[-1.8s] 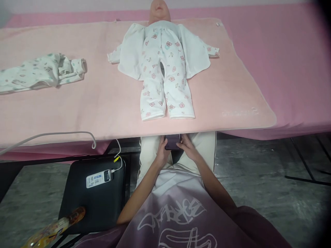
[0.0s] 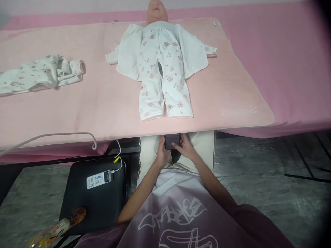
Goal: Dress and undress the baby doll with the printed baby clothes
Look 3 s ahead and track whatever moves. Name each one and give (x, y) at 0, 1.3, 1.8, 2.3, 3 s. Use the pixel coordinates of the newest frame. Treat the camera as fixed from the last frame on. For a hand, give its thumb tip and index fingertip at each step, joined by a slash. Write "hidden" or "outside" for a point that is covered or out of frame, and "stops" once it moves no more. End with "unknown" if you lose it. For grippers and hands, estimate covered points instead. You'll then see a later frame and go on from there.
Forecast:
left hand: (165, 136)/(168, 131) (166, 137)/(168, 131) (170, 140)/(169, 132) (168, 139)/(169, 132) (165, 137)/(167, 131)

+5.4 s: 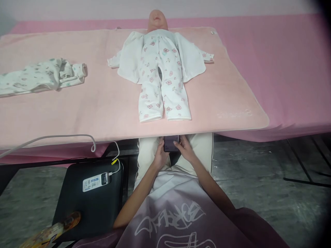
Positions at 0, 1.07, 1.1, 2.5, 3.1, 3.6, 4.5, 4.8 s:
left hand: (164, 140)/(166, 134) (164, 139)/(166, 132) (164, 139)/(166, 132) (172, 144)/(167, 132) (171, 144)/(167, 132) (167, 141)/(167, 133) (169, 143)/(168, 133) (172, 143)/(168, 133)

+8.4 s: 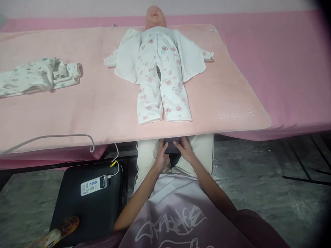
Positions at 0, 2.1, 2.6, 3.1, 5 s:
dark smartphone: (173, 145) (148, 148) stops
floral baby pants: (161, 75) (161, 75) (161, 75) (161, 75) (161, 86)
left hand: (168, 142)/(168, 135) (138, 141)/(143, 142) (138, 139)/(141, 140) (137, 140)/(140, 141) (151, 51)/(143, 51)
right hand: (175, 140)/(172, 134) (154, 134)/(154, 136) (156, 134)/(158, 136) unknown

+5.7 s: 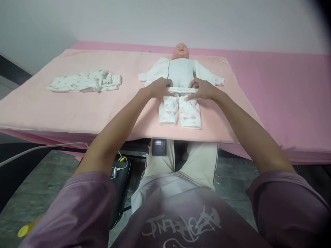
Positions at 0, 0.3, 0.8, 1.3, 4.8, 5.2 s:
floral baby pants: (180, 105) (180, 106) (180, 110) (180, 114) (189, 80) (180, 52)
left hand: (175, 98)/(170, 90) (172, 107)/(171, 92) (170, 119)/(170, 100) (168, 122)/(171, 108) (164, 45)/(167, 50) (209, 21)/(199, 36)
right hand: (185, 102)/(191, 87) (189, 111)/(189, 91) (189, 122)/(189, 103) (189, 124)/(195, 116) (215, 50)/(218, 59) outside/(183, 23)

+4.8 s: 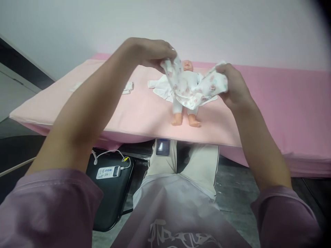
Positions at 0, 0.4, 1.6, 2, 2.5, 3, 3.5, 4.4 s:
floral baby pants: (192, 88) (188, 72) hidden (100, 103) stops
white open-front baby shirt: (168, 90) (168, 90) (168, 90) (168, 90) (180, 86) (181, 86) stops
left hand: (174, 62)/(176, 66) (208, 48)/(201, 57) unknown
right hand: (213, 66)/(216, 73) (204, 29)/(189, 48) (167, 85)/(171, 86) (175, 82)/(176, 79) unknown

